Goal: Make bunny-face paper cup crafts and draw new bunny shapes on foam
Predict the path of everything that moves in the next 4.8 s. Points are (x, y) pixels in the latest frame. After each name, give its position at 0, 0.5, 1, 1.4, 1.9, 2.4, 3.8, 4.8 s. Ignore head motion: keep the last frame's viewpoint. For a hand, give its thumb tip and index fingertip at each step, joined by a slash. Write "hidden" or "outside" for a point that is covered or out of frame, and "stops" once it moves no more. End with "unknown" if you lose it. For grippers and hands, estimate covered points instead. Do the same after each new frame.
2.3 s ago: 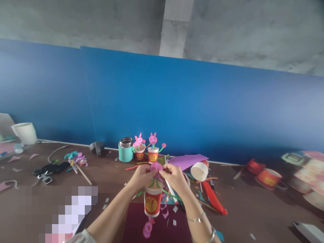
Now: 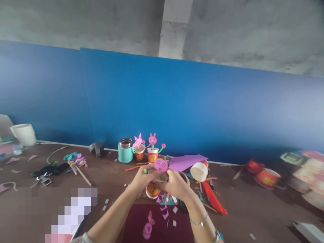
red and white paper cup with green straws: (154, 187) (152, 182) (151, 181) (150, 188) (152, 187) (141, 183) (147, 183) (147, 183)
round pink foam bunny face: (161, 165) (150, 158) (147, 156) (155, 161) (153, 161) (140, 159) (142, 173) (142, 173)
thin white double-sided tape roll: (184, 180) (184, 180) (184, 180) (184, 180) (184, 180) (184, 180) (174, 179) (170, 184)
left hand: (164, 172)/(164, 169) (154, 162)/(154, 162) (152, 161)/(152, 159) (158, 166)/(157, 168) (155, 164)/(155, 163) (142, 161)/(142, 160) (163, 194)/(170, 179) (164, 190)/(168, 193)
right hand: (155, 185)/(156, 180) (166, 167)/(164, 168) (167, 163)/(161, 163) (159, 168)/(161, 179) (161, 166)/(160, 174) (157, 214)/(148, 209) (174, 186)/(172, 186) (170, 191)/(168, 194)

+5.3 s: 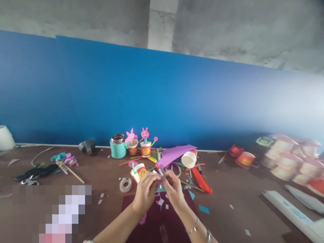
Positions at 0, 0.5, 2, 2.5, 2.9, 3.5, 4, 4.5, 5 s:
thin white double-sided tape roll: (162, 173) (173, 170) stops
small pink foam bunny ear: hidden (149, 171) (160, 172) (160, 175) stops
left hand: (158, 180)/(162, 183) (150, 168)/(150, 168) (160, 181)/(158, 171) (161, 180)/(161, 184) (161, 176)/(160, 183) stops
right hand: (162, 176)/(164, 183) (161, 183)/(158, 181) (163, 176)/(162, 180) (162, 176)/(161, 180) (161, 178)/(162, 181) (161, 178)/(163, 183) (159, 177)/(159, 182) stops

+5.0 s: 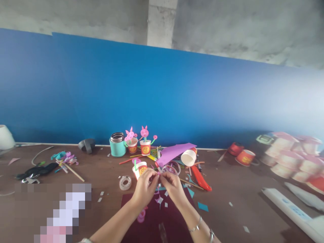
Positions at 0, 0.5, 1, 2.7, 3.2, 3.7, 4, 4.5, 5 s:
red and white paper cup with green straws: (140, 170) (140, 170) (140, 170) (143, 179) (150, 181) (151, 183) stops
round pink foam bunny face: (136, 161) (136, 161) (136, 161) (145, 159) (156, 160) (158, 163) stops
small pink foam bunny ear: (159, 173) (159, 174) (159, 175) (161, 154) (160, 153) (162, 154) (161, 154) stops
left hand: (158, 175)/(159, 180) (158, 176)/(159, 181) (158, 177)/(159, 182) (145, 182)/(132, 159) (154, 187)/(141, 163) (155, 191)/(148, 166) stops
right hand: (159, 176)/(158, 181) (159, 177)/(159, 183) (159, 177)/(160, 183) (163, 152)/(162, 153) (161, 153)/(162, 154) (163, 152)/(163, 153) (162, 153)/(162, 154) (161, 154)/(161, 155) (160, 158)/(159, 154)

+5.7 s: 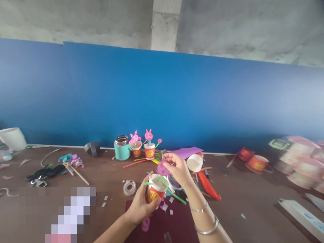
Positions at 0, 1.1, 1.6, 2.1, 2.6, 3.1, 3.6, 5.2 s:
red and white paper cup with green straws: (156, 190) hidden (145, 170) stops
round pink foam bunny face: (164, 169) hidden (138, 161) stops
thin white double-sided tape roll: (174, 181) (174, 181) (174, 181) (175, 177) (170, 175) (167, 177) (166, 179) (177, 176)
small pink foam bunny ear: hidden (147, 212) (154, 179) (157, 175) (160, 179) (160, 180) (160, 181) (156, 176)
right hand: (165, 163)/(164, 156) (153, 214)/(149, 210) (157, 185)/(153, 183) (174, 186)/(173, 185) (169, 182)/(168, 185) (167, 184)/(164, 185) (167, 185)/(164, 189) (170, 182)/(169, 181)

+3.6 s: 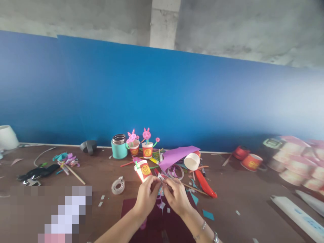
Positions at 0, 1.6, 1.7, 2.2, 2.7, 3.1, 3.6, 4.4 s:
thin white double-sided tape roll: (164, 178) (174, 175) stops
left hand: (161, 183)/(161, 186) (147, 169)/(153, 164) (146, 171)/(150, 161) (160, 177)/(159, 179) (157, 175)/(157, 179) stops
right hand: (165, 184)/(162, 188) (168, 181)/(167, 180) (159, 191)/(159, 187) (162, 181)/(167, 177) (161, 182)/(161, 187) (160, 181)/(161, 187) (159, 182)/(160, 182) (162, 180)/(161, 176)

